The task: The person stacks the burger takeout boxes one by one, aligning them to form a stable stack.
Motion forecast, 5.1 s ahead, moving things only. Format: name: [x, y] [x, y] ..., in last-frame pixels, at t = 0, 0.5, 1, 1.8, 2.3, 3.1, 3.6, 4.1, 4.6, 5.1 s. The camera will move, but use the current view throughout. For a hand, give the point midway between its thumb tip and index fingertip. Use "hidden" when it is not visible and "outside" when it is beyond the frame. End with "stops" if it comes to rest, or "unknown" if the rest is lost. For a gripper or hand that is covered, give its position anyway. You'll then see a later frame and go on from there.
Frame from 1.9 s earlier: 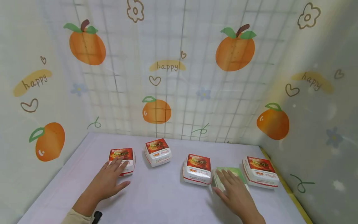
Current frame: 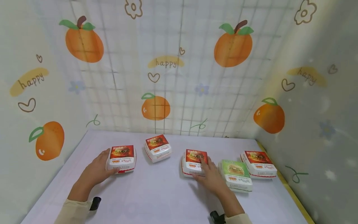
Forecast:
red and white burger box: [122, 159] [123, 159] [124, 163] [128, 159] [129, 163] [132, 163] [133, 162] [145, 163] [159, 162] [170, 161]
red and white burger box: [195, 163] [190, 170] [190, 174] [190, 172] [189, 174] [189, 174] [186, 175] [186, 175] stops
left hand: [129, 157] [136, 152] [137, 154] [136, 158] [137, 160] unknown
right hand: [207, 163] [203, 169] [204, 171] [204, 170] [204, 172] [206, 171] [204, 172] [204, 172] [202, 175] [202, 175]

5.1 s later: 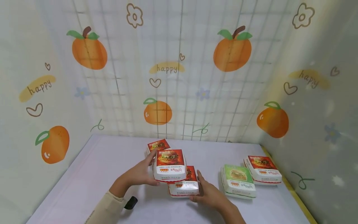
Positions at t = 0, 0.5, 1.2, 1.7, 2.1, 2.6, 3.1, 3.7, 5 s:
red and white burger box: [170, 165] [175, 166] [180, 165] [183, 170] stops
red and white burger box: [184, 181] [182, 184] [182, 189] stops
left hand: [172, 162] [177, 163] [181, 162] [184, 167] stops
right hand: [204, 180] [203, 182] [206, 173] [206, 172] [205, 173] stops

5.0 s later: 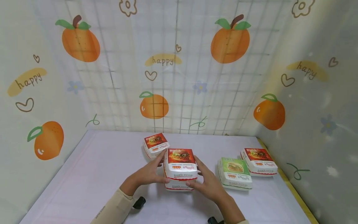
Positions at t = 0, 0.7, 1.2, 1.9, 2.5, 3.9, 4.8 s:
red and white burger box: [156, 145] [156, 145] [156, 145] [157, 146] [157, 146] [154, 133] [178, 142]
left hand: [181, 160] [178, 162] [167, 158] [164, 145] [164, 145] [156, 133] [179, 139]
right hand: [200, 165] [199, 164] [199, 157] [202, 154] [197, 155] [201, 153] [204, 150]

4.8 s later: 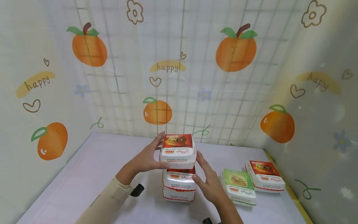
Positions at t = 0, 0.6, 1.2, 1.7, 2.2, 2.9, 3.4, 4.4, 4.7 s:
red and white burger box: [178, 150] [181, 153] [181, 154] [181, 155] [182, 155] [182, 158] stops
left hand: [180, 146] [184, 149] [185, 151] [185, 152] [186, 153] [186, 156] [186, 156] unknown

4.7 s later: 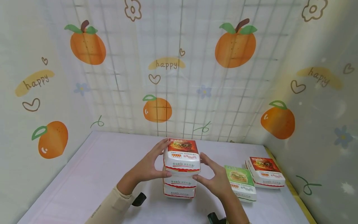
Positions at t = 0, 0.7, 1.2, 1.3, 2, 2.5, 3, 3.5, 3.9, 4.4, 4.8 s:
green and white burger box: [239, 183] [239, 183] [239, 183] [239, 183] [239, 183] [239, 183] [239, 183] [239, 183] [239, 183] [237, 183] [229, 180]
right hand: [207, 162] [205, 162] [205, 162] [205, 162] [204, 161] [204, 161] [205, 161] [214, 160] [236, 166] [240, 180] [232, 176]

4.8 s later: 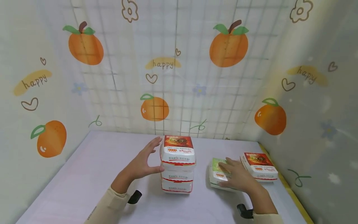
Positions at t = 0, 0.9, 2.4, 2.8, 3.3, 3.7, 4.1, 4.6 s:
green and white burger box: [224, 174] [223, 174] [224, 151] [216, 136] [204, 128] [193, 125] [185, 127] [180, 130]
left hand: [176, 151] [172, 150] [175, 147] [176, 145] [178, 142] [178, 141] [177, 141] [175, 134]
right hand: [228, 171] [236, 173] [243, 152] [235, 138] [224, 129] [214, 125] [207, 126] [203, 128]

